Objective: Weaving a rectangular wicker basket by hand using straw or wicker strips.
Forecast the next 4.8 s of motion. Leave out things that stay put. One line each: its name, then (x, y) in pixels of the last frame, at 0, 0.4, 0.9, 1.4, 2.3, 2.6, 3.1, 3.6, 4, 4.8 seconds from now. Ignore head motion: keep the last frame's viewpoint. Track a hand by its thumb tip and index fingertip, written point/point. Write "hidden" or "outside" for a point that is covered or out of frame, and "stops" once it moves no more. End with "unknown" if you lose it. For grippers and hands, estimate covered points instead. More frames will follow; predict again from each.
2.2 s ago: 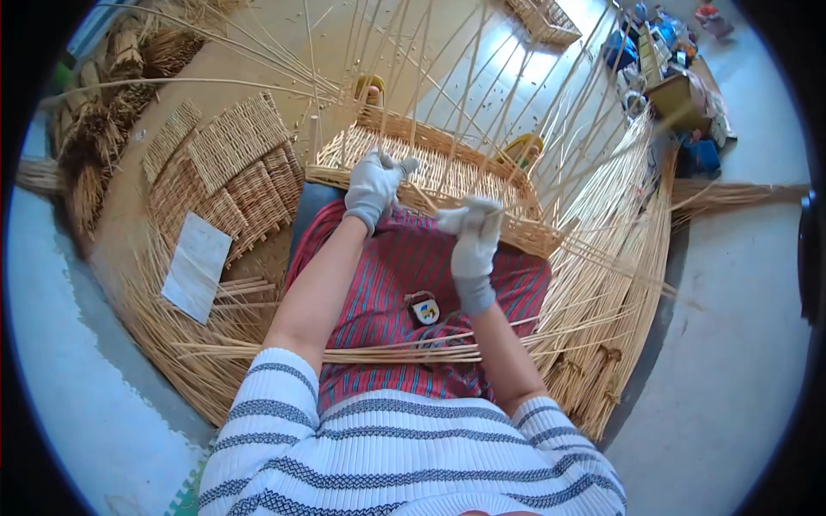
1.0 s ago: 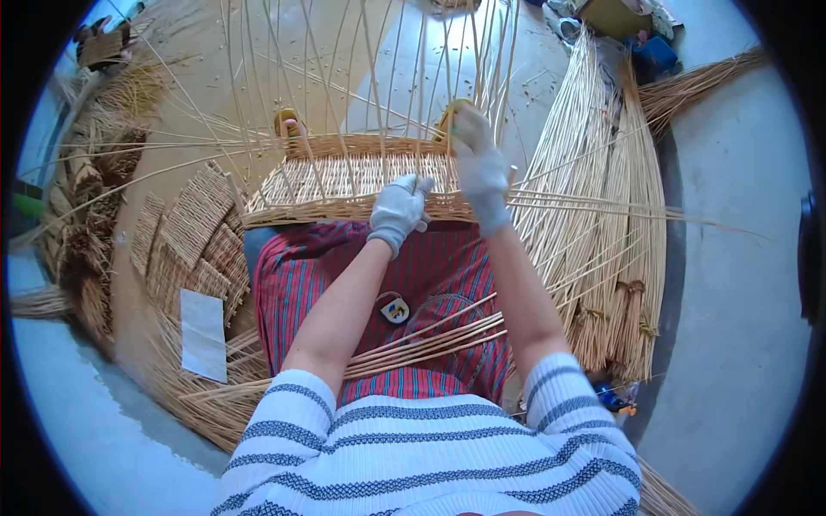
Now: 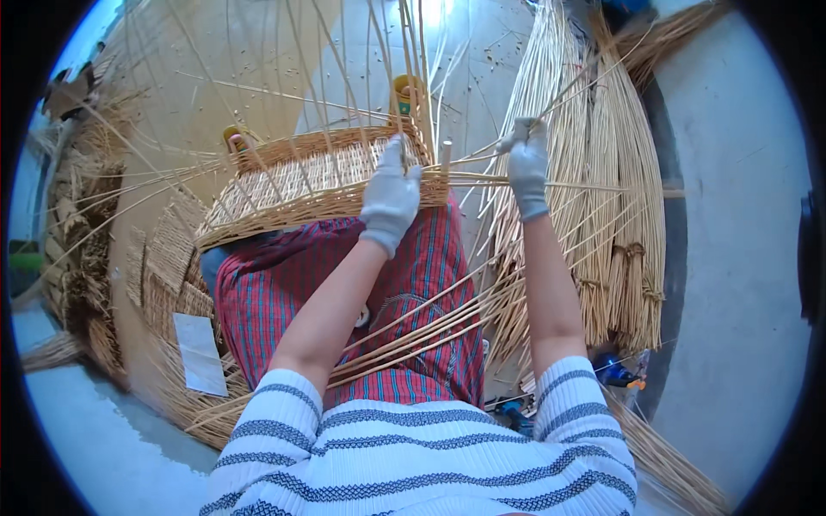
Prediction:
rectangular wicker basket: (323, 183) (330, 183) (324, 180) (319, 180) (252, 210) (252, 210) (263, 193) (284, 181) (291, 183) (305, 176)
long wicker strip: (519, 139) (505, 154) (453, 159) (499, 140) hidden hidden hidden hidden hidden hidden
long wicker strip: hidden hidden hidden hidden (304, 265) (323, 198) (334, 171) (215, 121) (329, 165) (279, 103)
left hand: (421, 170)/(407, 148) (436, 185)/(448, 147) (407, 174)/(404, 155) (438, 127)/(431, 87) (251, 274)/(254, 270) (209, 234)/(205, 223) (220, 227)/(215, 214) (252, 200)/(258, 206) (254, 202)/(254, 210) (287, 180)/(297, 200)
right hand: (514, 117)/(516, 111) (516, 127)/(511, 120) (446, 143)/(444, 132) (444, 149)/(458, 147) (319, 261)/(318, 235) (340, 180)/(347, 179) (325, 170)/(338, 167) (219, 121)/(201, 89) (324, 169)/(325, 159) (284, 119)/(285, 73)

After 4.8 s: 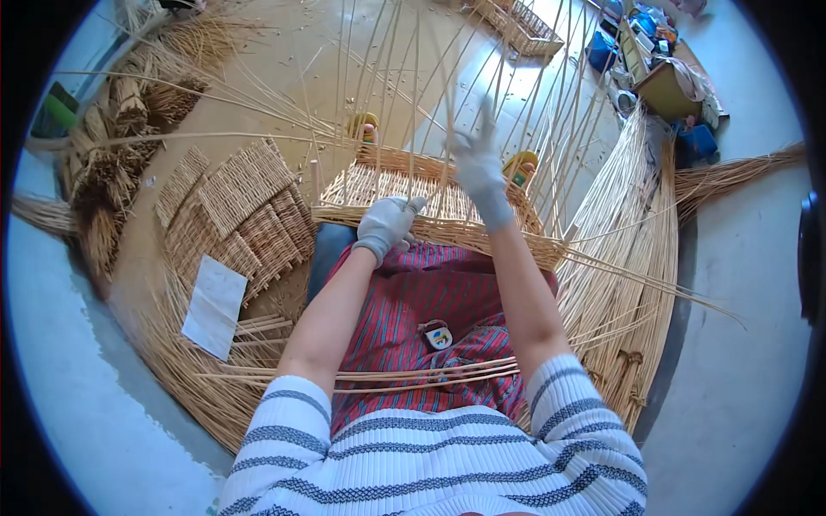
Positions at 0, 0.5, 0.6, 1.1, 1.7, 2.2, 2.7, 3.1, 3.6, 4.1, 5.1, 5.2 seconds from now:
rectangular wicker basket: (432, 200) (468, 209) (429, 206) (444, 207) (438, 206) (443, 211) (435, 207) stops
long wicker strip: (454, 129) (501, 140) (498, 184) (536, 241) (557, 254) (569, 178) hidden hidden hidden hidden hidden hidden
long wicker strip: hidden hidden hidden hidden hidden hidden (454, 369) (422, 300) (410, 271) (317, 357) (331, 326) (331, 327)
left hand: (423, 196)/(414, 216) (453, 198)/(441, 210) (415, 211)/(404, 212) (413, 171)/(397, 160) (470, 213)/(467, 201) (520, 223)/(512, 229) (468, 282)/(470, 259) (311, 301)/(315, 292) (310, 271)/(317, 260) (268, 191)/(272, 178) (309, 153)/(339, 165) (311, 153)/(344, 169)
right hand: (452, 146)/(471, 108) (499, 146)/(519, 123) (495, 188)/(507, 168) (524, 228)/(528, 228) (561, 250)/(562, 244) (570, 189)/(575, 172) (438, 375)/(440, 369) (519, 303)/(524, 298) (421, 342)/(415, 318) (291, 350)/(272, 324) (317, 312)/(292, 294) (314, 312)/(290, 295)

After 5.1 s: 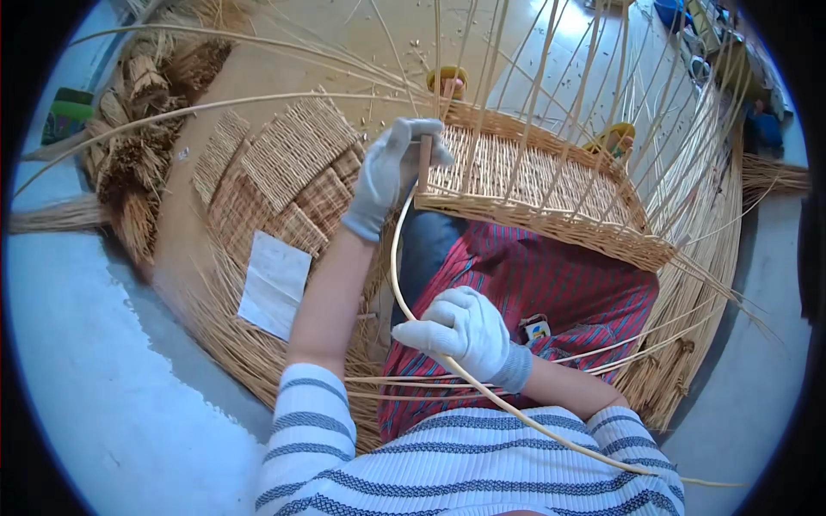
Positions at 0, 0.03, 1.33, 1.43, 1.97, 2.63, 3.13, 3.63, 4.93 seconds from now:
rectangular wicker basket: (536, 183) (536, 186) (530, 180) (541, 182) (544, 185) (532, 177) (539, 183) (530, 181) (556, 197)
long wicker strip: (445, 357) (446, 360) (529, 147) (478, 76) (583, 211) (575, 119) (635, 214) (635, 169) (680, 267)
left hand: (398, 127)/(436, 139) (402, 126)/(443, 145) (450, 186)/(436, 169) (449, 179)/(435, 166) (466, 161)/(424, 166) (511, 184)/(498, 193) (525, 169)/(489, 162) (563, 200)/(550, 200) (610, 213)/(609, 194)
right hand: (425, 337)/(402, 330) (422, 338)/(400, 332) (518, 164)/(529, 129) (491, 107)/(489, 46) (565, 199)/(560, 193) (575, 137)/(591, 110) (609, 207)/(609, 197) (617, 177)/(642, 159) (683, 264)/(682, 258)

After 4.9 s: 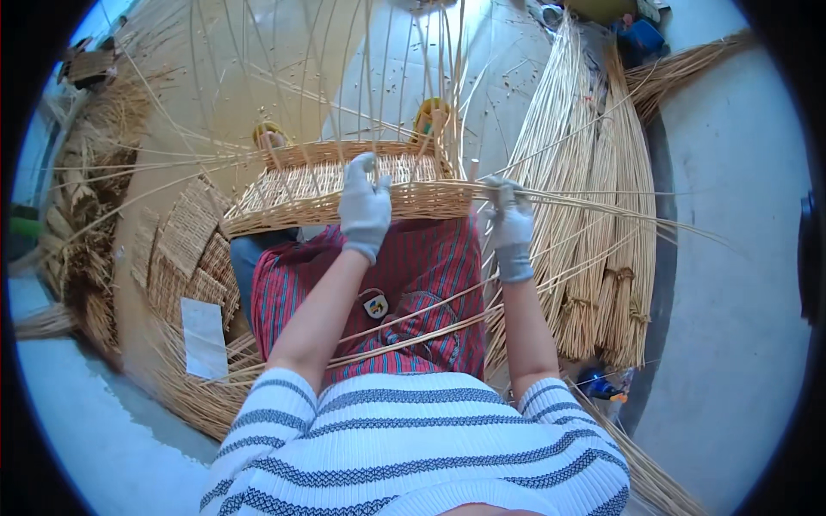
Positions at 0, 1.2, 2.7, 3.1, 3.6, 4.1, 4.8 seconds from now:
rectangular wicker basket: (348, 187) (351, 188) (347, 183) (335, 178) (319, 173) (319, 156) (343, 243)
small tape measure: (376, 306) (360, 311) (514, 162) (480, 168) (524, 289) (532, 247) (587, 221)
left hand: (392, 177)/(383, 161) (364, 331)/(374, 333) (208, 187)/(208, 180) (219, 179)/(218, 174) (455, 193)/(463, 146) (325, 93)/(268, 24) (475, 442)/(491, 445)
right hand: (510, 186)/(509, 181) (363, 314)/(357, 307) (497, 158)/(514, 156) (476, 178)/(485, 178) (525, 277)/(521, 282) (553, 221)/(538, 222) (597, 182)/(578, 183)

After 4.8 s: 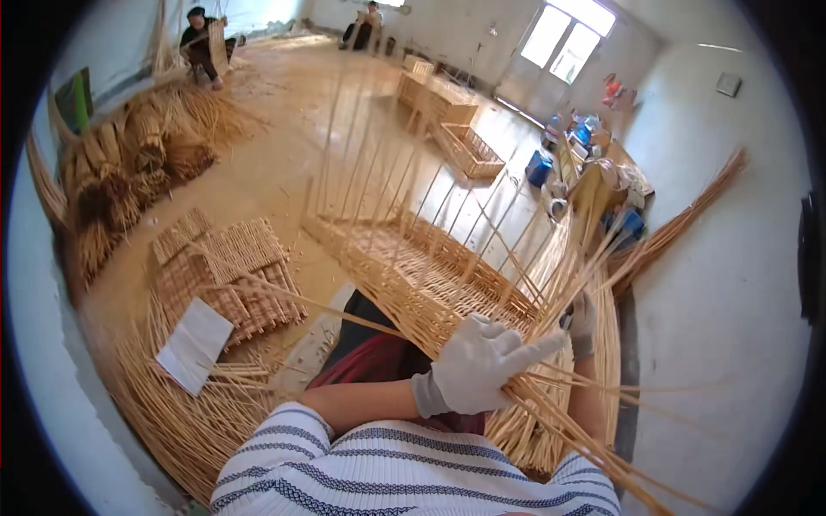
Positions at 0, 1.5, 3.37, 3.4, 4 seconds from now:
rectangular wicker basket: (432, 284) (434, 272) (420, 302) stops
small tape measure: (568, 317) (520, 273) (453, 430) stops
long wicker strip: hidden (447, 368) (447, 368) (447, 368) (425, 385)
left hand: (524, 384)/(550, 327) (394, 230)/(389, 215) (425, 321)/(438, 293) (427, 320)/(439, 292) (428, 398)/(429, 381)
right hand: (575, 292)/(563, 298) (520, 261)/(520, 267) (438, 326)/(447, 294) (439, 324)/(449, 293) (469, 331)/(480, 307)

